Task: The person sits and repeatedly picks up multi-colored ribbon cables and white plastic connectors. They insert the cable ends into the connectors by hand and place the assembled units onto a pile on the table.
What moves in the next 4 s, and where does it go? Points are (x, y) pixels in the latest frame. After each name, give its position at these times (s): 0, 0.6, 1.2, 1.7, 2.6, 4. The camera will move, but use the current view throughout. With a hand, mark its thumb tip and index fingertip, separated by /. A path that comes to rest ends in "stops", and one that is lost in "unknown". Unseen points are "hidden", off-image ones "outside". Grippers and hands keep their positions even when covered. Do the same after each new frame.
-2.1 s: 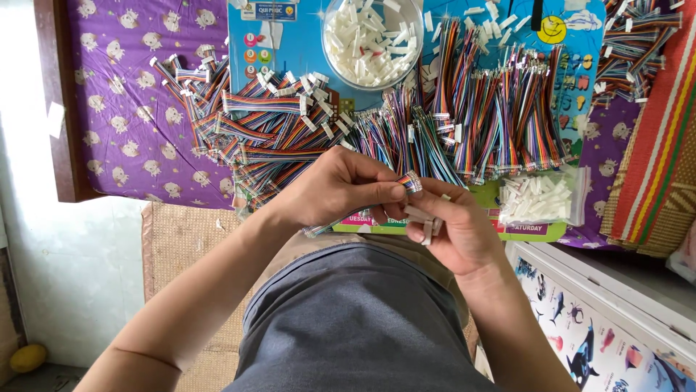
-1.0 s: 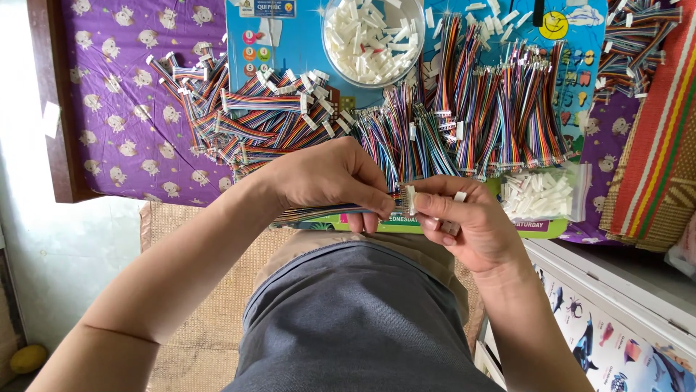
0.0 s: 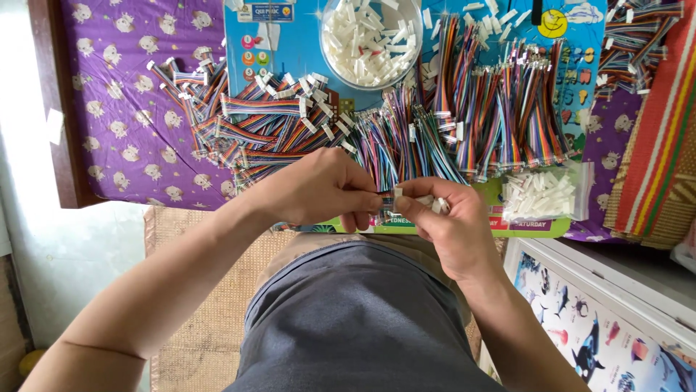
multicolored ribbon cable: (364, 207) (372, 191) (325, 161) (284, 135) stops
white plastic connector: (398, 198) (398, 192) (342, 135) (293, 84) stops
multicolored ribbon cable: hidden hidden hidden (434, 155) (434, 163) (416, 151)
handful of white connectors: (435, 204) (435, 200) hidden hidden (460, 246) (439, 253)
left hand: (376, 205)/(380, 217) (382, 193)/(371, 205) (329, 132)/(324, 102) (380, 175)/(381, 162) (426, 191)/(444, 206) (430, 180)/(435, 188)
right hand: (395, 201)/(397, 195) (399, 193)/(401, 184) (477, 196)/(480, 200) (439, 193)/(448, 194) (440, 219)/(435, 232) (411, 222)/(415, 240)

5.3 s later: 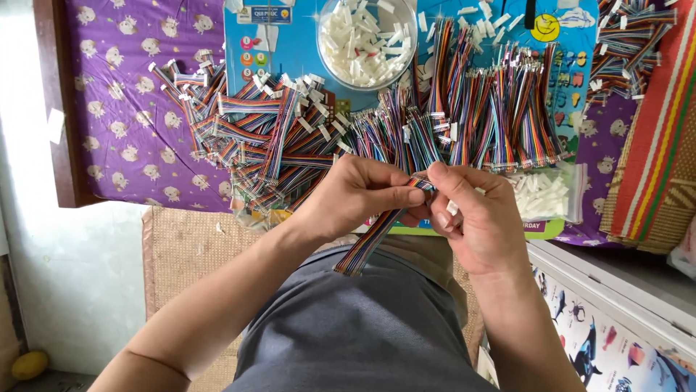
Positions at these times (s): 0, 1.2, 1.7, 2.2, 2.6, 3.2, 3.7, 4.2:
multicolored ribbon cable: (378, 226) (358, 199) (359, 223) (327, 218) (329, 221) (327, 223) stops
handful of white connectors: (450, 211) (450, 199) (431, 231) (441, 236) (446, 242) (443, 244) (436, 241) (443, 229)
left hand: (434, 197)/(431, 212) (404, 164)/(407, 175) (404, 217)/(409, 217) (386, 225)/(393, 223) (385, 231)/(392, 231) (385, 233)/(390, 235) (382, 235)/(387, 236) (380, 233)/(385, 235)
right hand: (435, 164)/(429, 187) (446, 172)/(419, 155) (419, 207)/(407, 190) (417, 217)/(403, 201) (414, 224)/(402, 205) (409, 226)/(397, 209) stops

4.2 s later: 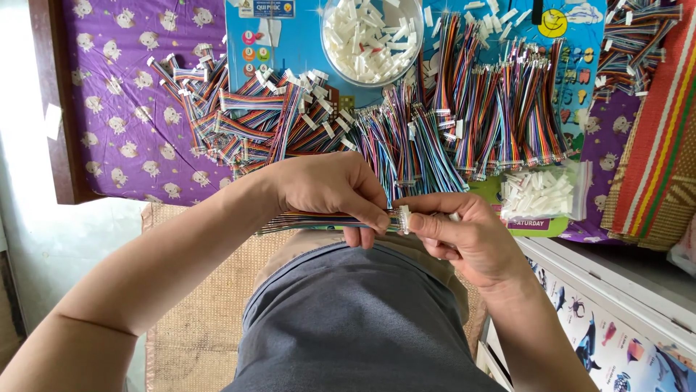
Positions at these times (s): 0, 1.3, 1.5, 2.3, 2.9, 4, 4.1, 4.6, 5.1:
multicolored ribbon cable: (328, 221) (327, 221) (332, 222) (369, 223) (378, 216) (311, 175) (332, 186) (338, 196) (341, 221)
white plastic connector: (403, 220) (396, 206) (393, 208) (401, 215) (402, 211) (363, 156) (381, 170) (395, 172) (405, 183)
handful of white connectors: (450, 226) (432, 219) (430, 218) (435, 219) (439, 220) (420, 221) hidden hidden hidden
left hand: (388, 231)/(392, 233) (375, 209)/(374, 233) (375, 207)/(372, 232) (384, 218)/(371, 233) (386, 220)/(379, 230) (354, 165)/(355, 166) (368, 173)/(367, 178) (374, 173)/(371, 184) (385, 184)/(382, 202)
right hand: (411, 223)/(401, 205) (395, 213)/(396, 204) (391, 215)/(392, 203) (402, 222)/(401, 208) (404, 216)/(404, 205) (408, 179)/(403, 177) (392, 176)/(387, 175) (397, 180)/(389, 185) (412, 191)/(401, 194)

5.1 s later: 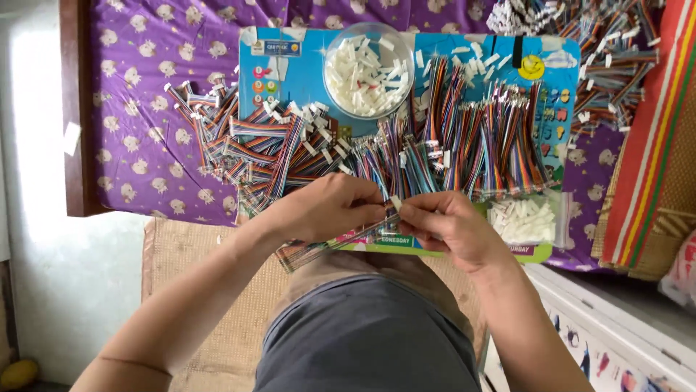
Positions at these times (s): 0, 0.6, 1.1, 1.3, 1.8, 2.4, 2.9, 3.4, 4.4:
multicolored ribbon cable: (337, 237) (311, 191) hidden hidden hidden hidden hidden hidden hidden
handful of white connectors: hidden (443, 215) (461, 217) (456, 221) (449, 213) (451, 205) (469, 204) hidden hidden
heap of ribbon cables with white connectors: (259, 147) (259, 147) (263, 143) (257, 137) (233, 121) (210, 90) (221, 106) (212, 120) (212, 120)
bunch of blue and purple ribbon cables: (394, 166) (394, 166) (394, 166) (394, 166) (394, 166) (394, 166) (394, 166) (386, 165) (372, 166)
left hand: (378, 205)/(375, 221) (323, 163)/(321, 162) (318, 194)/(276, 125) (306, 182)/(257, 112) (279, 149)/(213, 88) (228, 101)/(162, 51) (227, 92)/(179, 61) (364, 178)/(355, 160) (386, 183)/(345, 177)
right hand: (404, 212)/(394, 215) (430, 185)/(415, 185) (441, 187)/(427, 192) (436, 196)/(420, 200) (433, 191)/(418, 192) (438, 181)/(421, 182) (476, 164)/(458, 168) (469, 185)/(457, 193) (382, 209)/(386, 214)

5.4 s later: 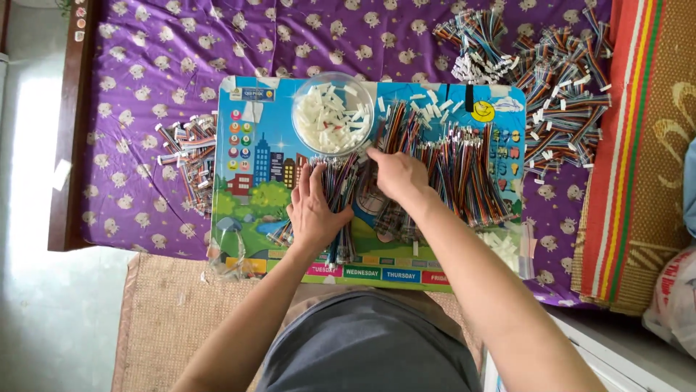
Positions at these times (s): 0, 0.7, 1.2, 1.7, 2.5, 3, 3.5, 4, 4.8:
multicolored ribbon cable: hidden hidden hidden hidden hidden hidden hidden (376, 165) (335, 182)
handful of white connectors: hidden hidden hidden hidden hidden hidden (429, 224) (390, 238) hidden
bunch of blue and purple ribbon cables: (329, 201) (316, 203) (312, 208) (316, 220) (320, 216) (327, 214) (321, 209) stops
bunch of red and orange striped ribbon cables: (446, 177) (440, 176) (442, 177) (441, 180) (436, 185) (402, 196) stops
clear bag of white connectors: (503, 249) (503, 249) (503, 249) (503, 249) (503, 249) (502, 256) (488, 268) stops
left hand: (347, 212)/(322, 165) (326, 214)/(306, 169) (323, 211)/(300, 167) (344, 226)/(337, 197) (327, 220)/(281, 182) (349, 215)/(315, 181) (387, 197)/(365, 199) (376, 194)/(365, 195) (375, 218)/(378, 228)
right hand: (389, 162)/(380, 150) (400, 180)/(381, 171) (404, 188)/(387, 188) (401, 194)/(383, 192) (490, 179)/(499, 174) (432, 205)/(436, 218) (418, 198)/(407, 201) (381, 217)/(372, 216) (373, 235)/(368, 240)

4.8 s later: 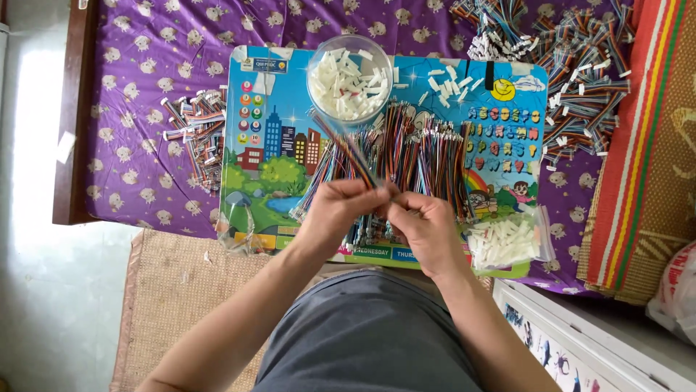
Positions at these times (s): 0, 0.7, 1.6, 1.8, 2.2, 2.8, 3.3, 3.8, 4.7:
multicolored ribbon cable: (350, 152) (365, 236) (355, 240) (350, 239) (361, 240) (341, 247) (328, 244) (330, 240) (336, 241)
white plastic connector: hidden hidden hidden hidden (397, 213) (394, 229) (395, 231) (390, 233) (389, 230)
handful of white connectors: hidden hidden hidden (427, 218) (418, 236) (423, 254) (429, 251) (427, 233) (428, 231)
left hand: (392, 189)/(394, 200) (395, 183)/(397, 194) (396, 210)/(400, 218) (385, 204)/(390, 209) (390, 237)/(393, 243) (383, 244)/(389, 247) (379, 243)/(384, 243) (374, 241)/(381, 243) (378, 236)/(383, 242)
right hand: (386, 209)/(381, 214) (420, 206)/(411, 220) (407, 193)/(394, 195) (424, 188)/(398, 178) (403, 211)/(397, 200) (401, 225)/(388, 220) (405, 233)/(393, 222) (398, 235)/(389, 227) (392, 230)/(391, 225)

